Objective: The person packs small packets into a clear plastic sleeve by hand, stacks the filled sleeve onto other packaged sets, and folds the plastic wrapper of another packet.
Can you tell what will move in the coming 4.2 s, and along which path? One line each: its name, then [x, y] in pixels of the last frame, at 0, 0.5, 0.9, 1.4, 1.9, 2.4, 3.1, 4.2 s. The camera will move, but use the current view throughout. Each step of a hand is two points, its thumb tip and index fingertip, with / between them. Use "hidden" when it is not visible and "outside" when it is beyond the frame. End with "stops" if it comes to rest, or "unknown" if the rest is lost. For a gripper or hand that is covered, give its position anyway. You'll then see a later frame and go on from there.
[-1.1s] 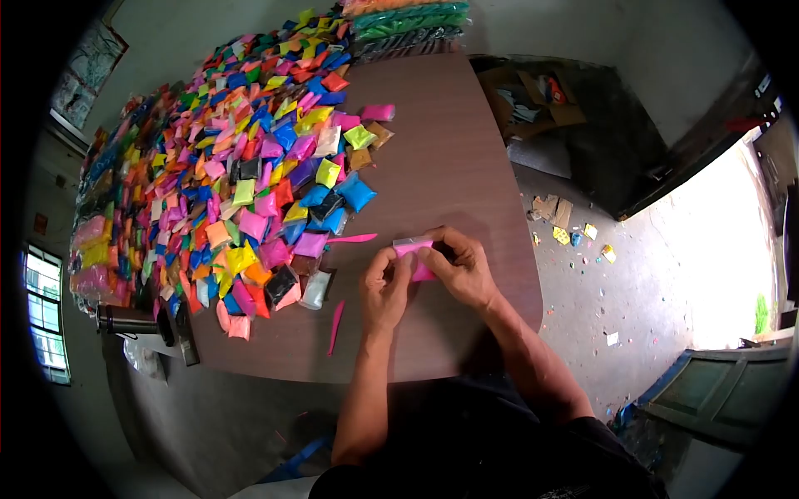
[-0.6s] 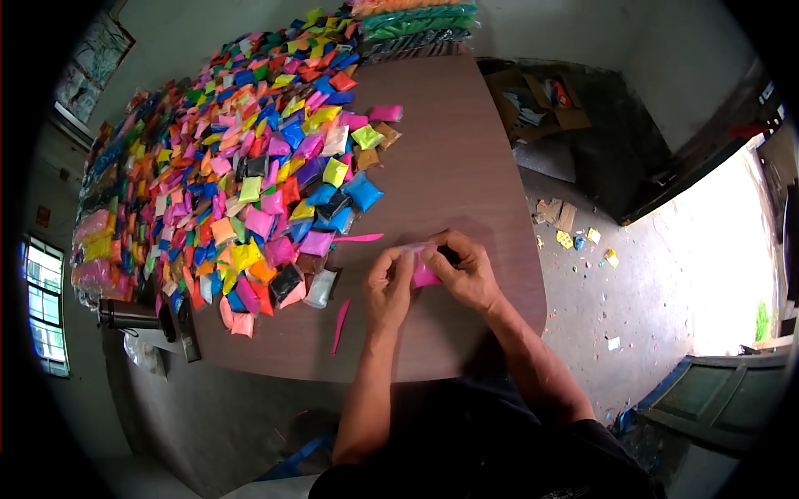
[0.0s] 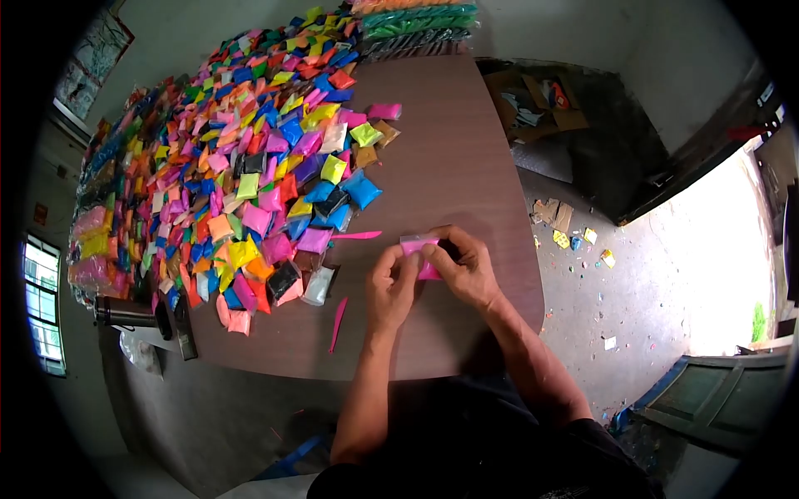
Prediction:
small pink packet in clear wrapper: [422, 256] [456, 240] [424, 295] [414, 299] [418, 306] [420, 306] [422, 304] [409, 291]
left hand: [417, 253]/[417, 248] [375, 281]/[379, 267] [418, 303]/[416, 295] [415, 309]/[411, 300] [415, 310]/[415, 306] [414, 308]/[415, 301] [418, 311]/[413, 303] [293, 331]/[276, 321]
right hand: [426, 249]/[425, 240] [469, 231]/[467, 227] [438, 291]/[438, 282] [429, 296]/[428, 285] [427, 305]/[427, 295] [431, 297]/[431, 291] [433, 300]/[431, 290] [420, 279]/[418, 274]

